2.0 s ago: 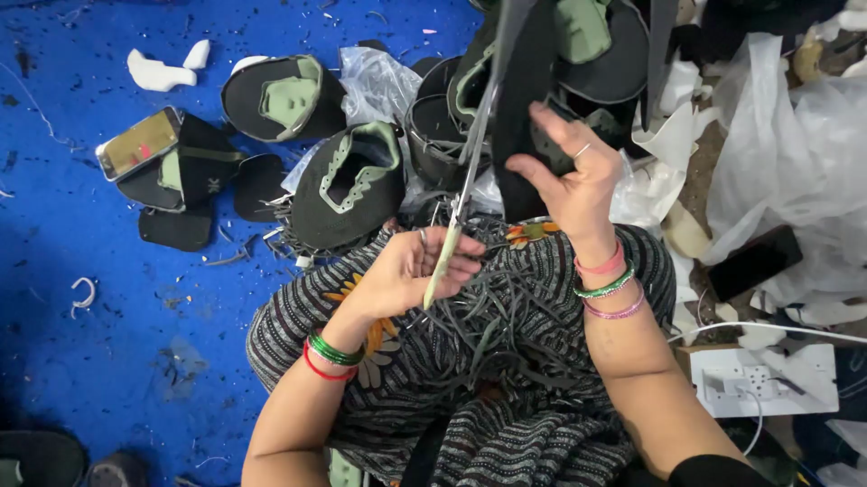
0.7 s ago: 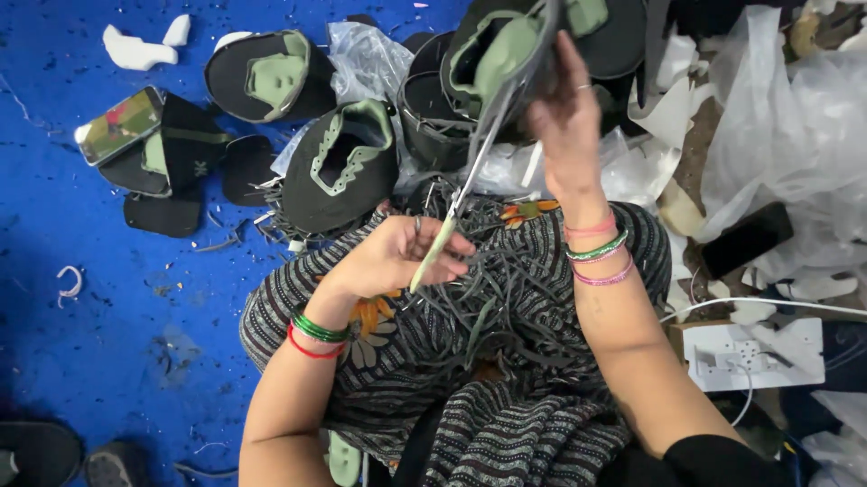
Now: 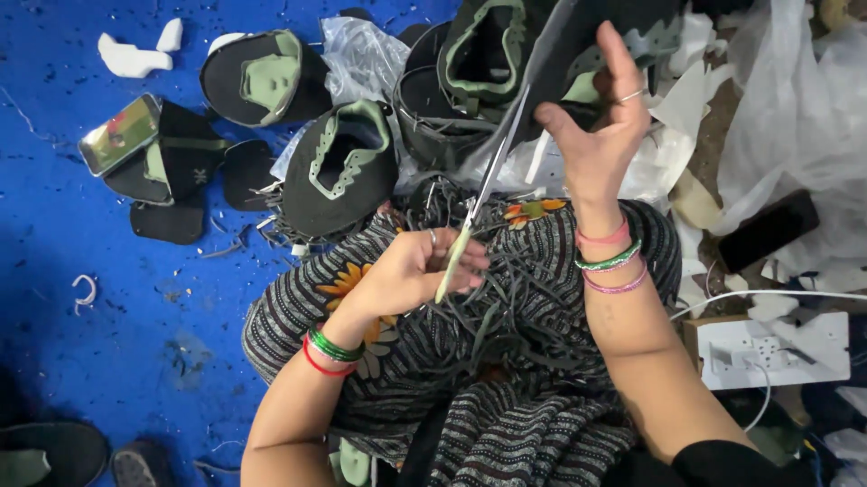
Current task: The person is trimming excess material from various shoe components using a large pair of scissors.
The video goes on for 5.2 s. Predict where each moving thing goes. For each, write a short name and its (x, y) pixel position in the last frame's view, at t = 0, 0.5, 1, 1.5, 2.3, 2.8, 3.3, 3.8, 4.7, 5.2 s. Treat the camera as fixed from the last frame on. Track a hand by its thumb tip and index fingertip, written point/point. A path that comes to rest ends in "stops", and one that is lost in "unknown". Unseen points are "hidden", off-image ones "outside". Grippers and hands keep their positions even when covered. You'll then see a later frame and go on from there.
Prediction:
large scissors with pale yellow handles: (475, 210) (471, 213) (467, 212) (461, 199) (458, 199) (463, 197) (460, 198) (459, 204) (463, 227) (459, 216)
black and green shoe upper: (589, 47) (578, 49) (571, 51) (558, 59) (563, 58) (570, 60) (568, 57) (581, 51) (599, 59) (609, 56)
left hand: (469, 281)/(481, 254) (463, 284)/(482, 260) (457, 293)/(480, 264) (453, 284)/(476, 251) (439, 267)/(439, 243) (451, 265)/(448, 236) (450, 264)/(449, 239) (441, 269)/(442, 230) (431, 285)/(444, 263) (433, 276)/(442, 240)
right hand: (539, 113)/(601, 42) (535, 128)/(571, 67) (531, 134)/(551, 98) (525, 141)/(535, 123) (522, 124)/(527, 96) (516, 131)/(536, 81) (520, 129)/(538, 82) (534, 119)/(553, 88) (574, 99)/(594, 56) (564, 106)/(592, 74)

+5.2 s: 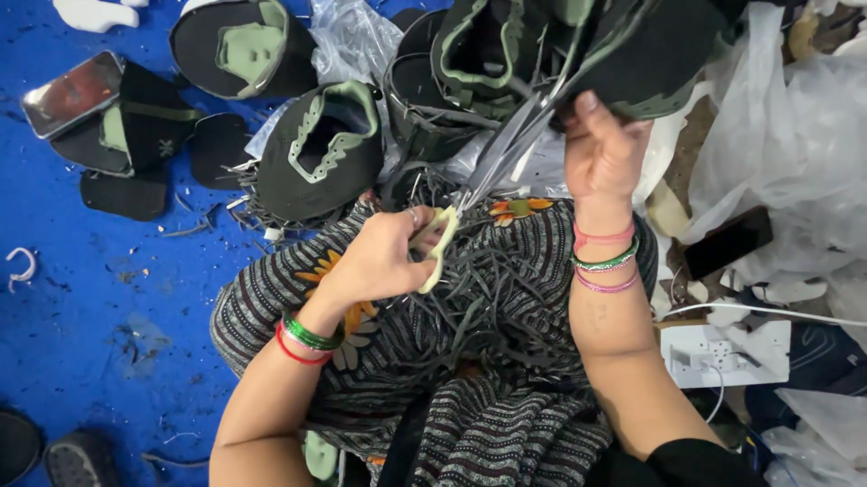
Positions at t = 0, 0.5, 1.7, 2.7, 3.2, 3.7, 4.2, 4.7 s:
large scissors with pale yellow handles: (465, 200) (389, 125) (403, 146) (405, 130) (375, 153) (385, 159) (398, 162) (397, 165)
black and green shoe upper: (634, 51) (559, 98) (559, 66) (446, 230) (465, 203) (468, 217) (472, 224) (472, 230)
left hand: (433, 260)/(444, 223) (434, 200)/(423, 161) (374, 181)/(372, 163) (409, 167)/(390, 155) (322, 182)/(319, 123) (326, 176)/(337, 136) (341, 174)/(348, 135) (335, 179)/(349, 144)
right hand: (582, 98)/(613, 68) (640, 79)/(586, 75) (636, 63)/(616, 29) (475, 178)/(463, 162) (537, 126)/(531, 126) (536, 138)/(524, 145) (532, 141)/(518, 146) (535, 146)/(520, 153)

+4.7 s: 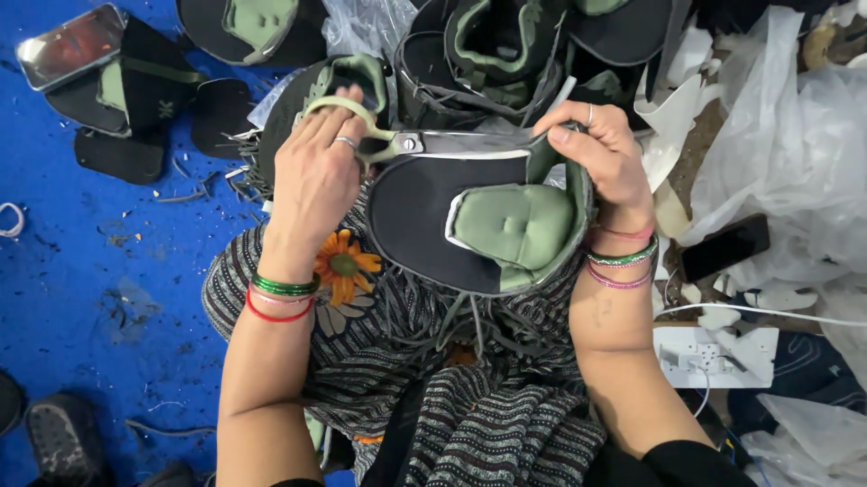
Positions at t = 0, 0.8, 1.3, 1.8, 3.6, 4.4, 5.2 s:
large scissors with pale yellow handles: (410, 143) (395, 106) (285, 61) (355, 95) (274, 29) (355, 59) (421, 135)
black and green shoe upper: (484, 216) (477, 212) (444, 147) (550, 66) hidden hidden hidden
black and green shoe upper: (499, 41) (499, 41) (499, 41) (499, 41) (499, 41) (535, 104) (573, 173)
left hand: (345, 154)/(363, 118) (420, 175)/(401, 141) (357, 126)/(345, 113) (378, 154)/(369, 117) (363, 66)/(339, 64) (409, 93)/(413, 101) (488, 200)/(458, 198)
right hand: (556, 133)/(539, 139) (545, 117)/(527, 127) (545, 74)/(513, 91) (645, 62)/(611, 38) unknown

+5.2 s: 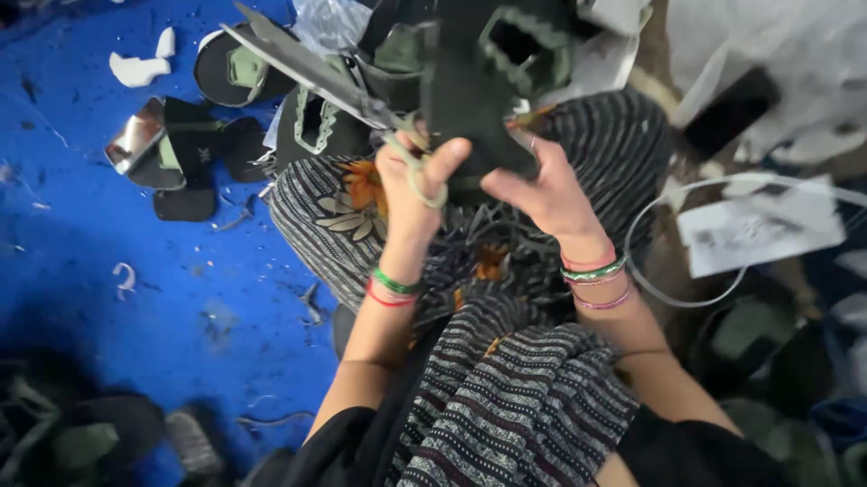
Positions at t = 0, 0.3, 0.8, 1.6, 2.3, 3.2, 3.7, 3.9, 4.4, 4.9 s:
large scissors with pale yellow handles: (375, 111) (421, 208) (397, 258) (364, 210) (449, 243) (456, 274) (465, 262) (467, 258) (469, 256) (484, 251)
black and green shoe upper: (494, 88) (588, 105) (586, 143) (499, 217) (494, 177) (461, 184) (459, 158) (464, 152) (489, 134) (469, 139)
left hand: (465, 151)/(435, 159) (479, 236)/(469, 237) (444, 283)/(434, 270) (411, 221)/(401, 210) (499, 268)/(482, 260) (425, 299)/(417, 277) (445, 299)/(426, 283) (438, 298)/(429, 277) (451, 297)/(434, 274) (463, 305)/(457, 288)
right hand: (502, 171)/(495, 139) (611, 133)/(587, 100) (590, 177)/(607, 151) (575, 217)/(544, 169) (544, 208)/(523, 151) (603, 175)/(584, 145) (601, 176)/(601, 133) (606, 173)/(605, 128) (622, 176)/(628, 143) (586, 190)/(594, 143)

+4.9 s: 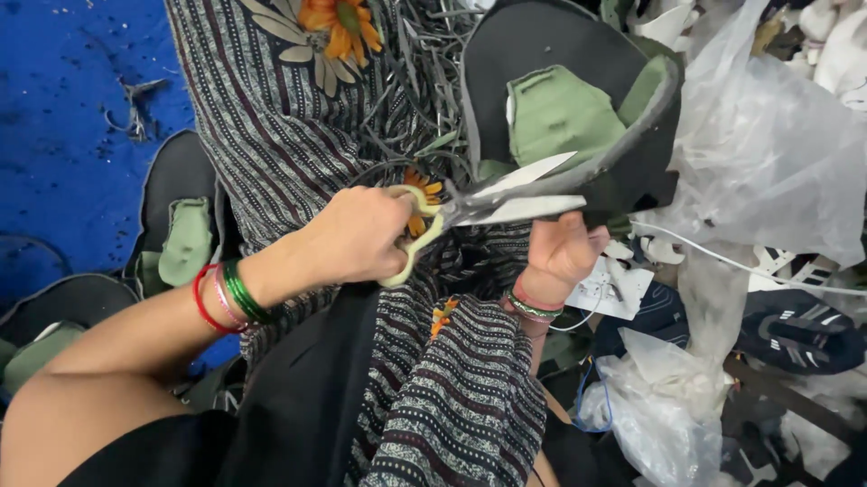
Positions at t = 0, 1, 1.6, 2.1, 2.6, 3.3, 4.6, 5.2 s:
large scissors with pale yellow handles: (458, 212) (476, 222) (480, 213) (478, 213) (453, 242) (462, 221) (473, 228) (475, 226)
black and green shoe upper: (573, 111) (558, 112) (590, 131) (571, 141) (561, 126) (575, 122) (540, 129) (544, 127)
left hand: (401, 252)/(401, 228) (416, 260)/(430, 235) (447, 261)/(427, 246) (446, 257)/(425, 240) (419, 296)/(402, 267) (409, 258)/(418, 253) (416, 280)/(431, 221) (421, 278)/(430, 227)
right hand: (570, 217)/(601, 182) (567, 225)/(597, 188) (569, 241)/(612, 185) (597, 228)/(614, 176) (592, 230)/(606, 178) (566, 222)/(599, 180) (557, 219)/(583, 175) (548, 223)/(577, 179)

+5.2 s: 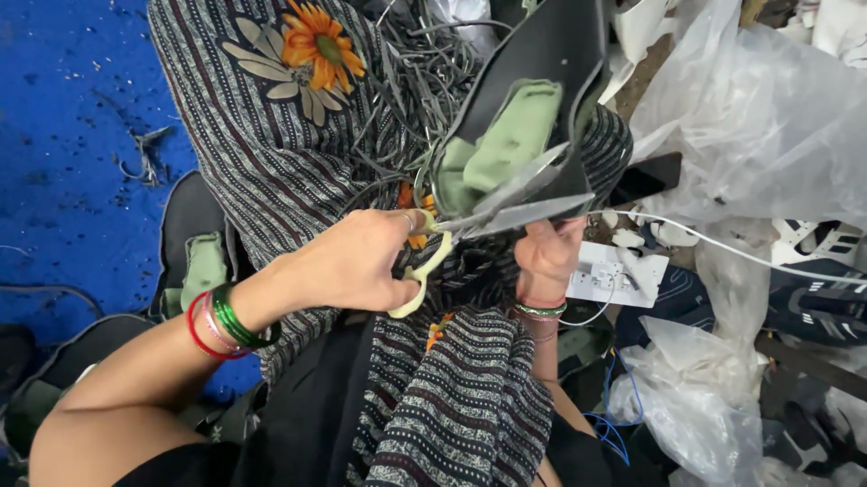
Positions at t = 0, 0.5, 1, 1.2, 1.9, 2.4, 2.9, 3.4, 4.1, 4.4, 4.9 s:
large scissors with pale yellow handles: (458, 229) (456, 230) (466, 226) (460, 223) (459, 213) (459, 242) (419, 49) (355, 78) (371, 162) (393, 178) (397, 187)
black and green shoe upper: (522, 124) (563, 119) (558, 117) (575, 121) (579, 128) (569, 125) (546, 156) (513, 94) (542, 121) (526, 119) (518, 119)
left hand: (408, 285)/(415, 233) (399, 286)/(414, 239) (414, 281)/(429, 243) (410, 276)/(420, 242) (411, 272)/(419, 245) (406, 286)/(416, 276) (453, 147)/(434, 131) (434, 166)/(418, 150) (304, 159)/(329, 132) (329, 186)/(354, 150) (331, 187)/(355, 159)
right hand: (533, 220)/(560, 173) (547, 216)/(587, 170) (528, 221)/(572, 161) (522, 216)/(578, 162) (531, 205)/(578, 159) (542, 225)/(578, 177) (555, 239)/(564, 203) (569, 186)/(549, 139) (601, 208)/(595, 149) (580, 206)/(584, 142) (575, 202)/(590, 142)

